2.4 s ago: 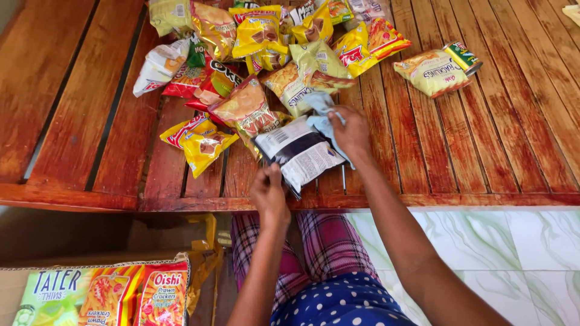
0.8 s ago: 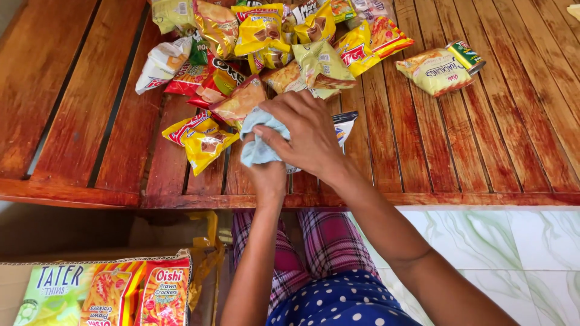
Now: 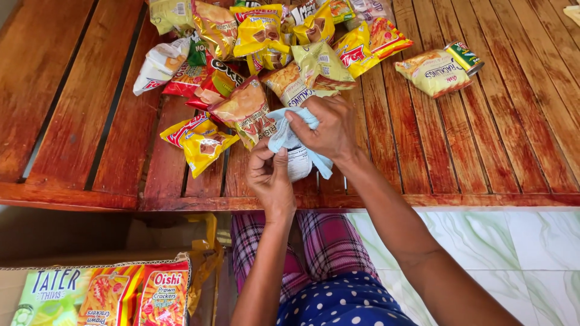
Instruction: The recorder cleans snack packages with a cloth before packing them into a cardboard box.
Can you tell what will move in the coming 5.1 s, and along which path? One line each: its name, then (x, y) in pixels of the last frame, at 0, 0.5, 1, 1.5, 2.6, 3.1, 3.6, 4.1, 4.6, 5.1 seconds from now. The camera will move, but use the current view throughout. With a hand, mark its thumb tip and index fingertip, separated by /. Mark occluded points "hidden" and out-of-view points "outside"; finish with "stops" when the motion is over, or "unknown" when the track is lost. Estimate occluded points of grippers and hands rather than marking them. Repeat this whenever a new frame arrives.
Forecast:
navy and yellow Piattos cheese snack bag: (297, 163) (281, 140) (279, 146) (275, 152) (261, 133) (282, 159) (280, 182) (260, 164) (252, 172) (242, 180)
light blue cloth: (295, 136) (352, 82) (271, 150) (284, 132) (302, 140) (302, 98) (260, 160) (305, 115) (230, 170) (267, 138)
left hand: (284, 149)/(280, 150) (251, 141)/(247, 142) (268, 148)/(263, 146) (284, 151)/(256, 118) (239, 152)/(203, 139) (267, 145)/(259, 138) (261, 154)/(255, 151) (219, 158)/(213, 161) (232, 165)/(229, 166) (204, 173)/(198, 173)
right hand: (287, 114)/(306, 116) (368, 55)/(363, 60) (262, 130)/(280, 122) (271, 110)/(295, 117) (293, 116)/(298, 105) (307, 94)/(304, 89) (248, 138)/(265, 124) (311, 86)/(314, 94) (210, 159)/(223, 140) (271, 101)/(274, 114)

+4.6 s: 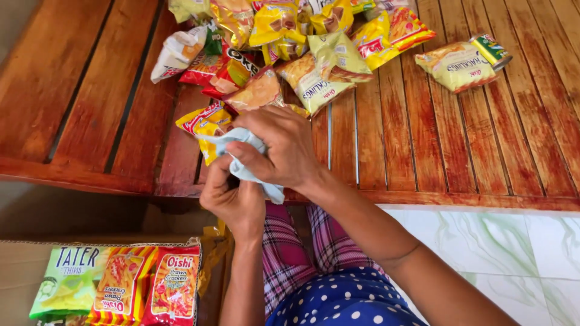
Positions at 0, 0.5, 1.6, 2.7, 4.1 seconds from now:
navy and yellow Piattos cheese snack bag: (265, 162) (256, 170) (236, 122) (275, 127) (251, 127)
light blue cloth: (245, 158) (282, 129) (239, 80) stops
left hand: (246, 154)/(243, 155) (219, 160)/(213, 160) (275, 138)/(273, 135) (232, 108)/(241, 121) (200, 135)/(216, 148)
right hand: (226, 146)/(239, 129) (288, 92)/(290, 106) (294, 71)/(256, 80) (312, 84)/(311, 98) (304, 104)/(300, 115)

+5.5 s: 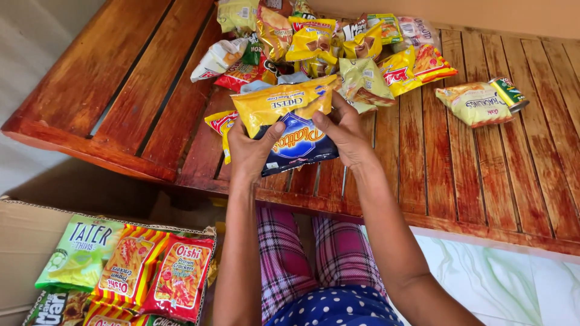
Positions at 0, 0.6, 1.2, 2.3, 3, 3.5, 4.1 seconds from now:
navy and yellow Piattos cheese snack bag: (288, 125) (276, 116) (308, 118) (294, 108) (313, 110) (299, 96) (294, 103)
left hand: (284, 123)/(271, 107) (262, 117)/(253, 108) (283, 86)/(285, 75) (243, 84)/(257, 86) (273, 110)/(277, 115) (266, 104)/(271, 104) (240, 108)/(257, 113)
right hand: (315, 115)/(315, 90) (338, 116)/(324, 93) (339, 103)/(334, 83) (351, 101)/(341, 97) (358, 100)/(351, 113) (354, 101)/(333, 95) (339, 97)/(323, 88)

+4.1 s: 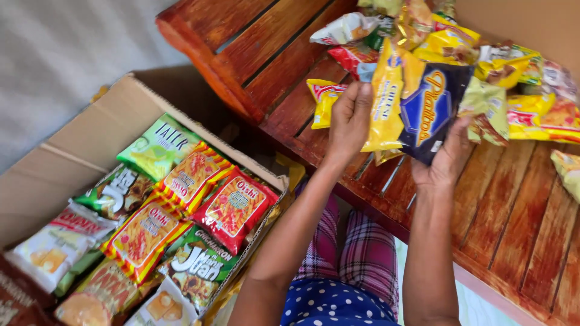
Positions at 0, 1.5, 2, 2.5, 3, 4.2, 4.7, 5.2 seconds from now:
navy and yellow Piattos cheese snack bag: (417, 104) (92, 126) outside outside outside outside outside outside
left hand: (368, 86)/(378, 98) outside/(16, 146) outside outside outside outside outside outside
right hand: (466, 117)/(450, 102) (187, 79)/(178, 91) (55, 170)/(60, 184) outside outside outside outside outside

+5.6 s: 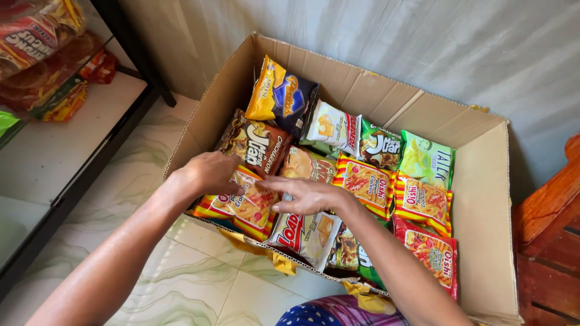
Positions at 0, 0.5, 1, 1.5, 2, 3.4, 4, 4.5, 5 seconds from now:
left hand: (240, 195)/(229, 171) (250, 175)/(245, 139) (296, 133)/(299, 88) (289, 139)/(286, 88) (348, 140)/(354, 97) outside outside outside outside
right hand: (273, 211)/(256, 183) (273, 209)/(253, 174) (292, 191)/(281, 161) (309, 154)/(311, 120) (365, 139)/(378, 110) outside outside outside outside

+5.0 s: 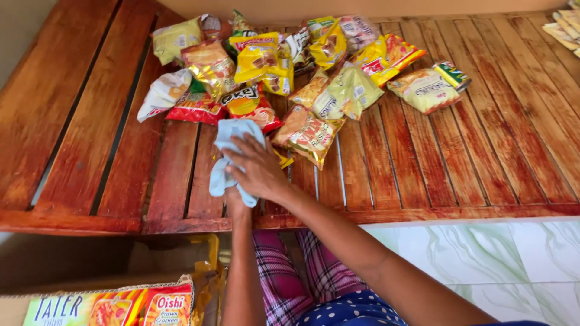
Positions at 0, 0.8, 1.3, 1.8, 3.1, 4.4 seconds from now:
light blue cloth: (234, 158) (264, 134) (240, 173) (254, 170) (206, 184) (201, 186)
yellow Loaded snack bag: (279, 158) (254, 170) (247, 184) (244, 177) (257, 174) (242, 158)
left hand: (234, 174)/(227, 161) (230, 168)/(227, 182) (235, 173)/(215, 165) (235, 174)/(214, 165) (212, 189)/(206, 191) (211, 183)/(202, 180)
right hand: (227, 169)/(224, 150) (268, 123)/(259, 115) (234, 162)/(224, 140) (249, 157)/(244, 150) (214, 194)/(203, 182) (201, 197)/(192, 183)

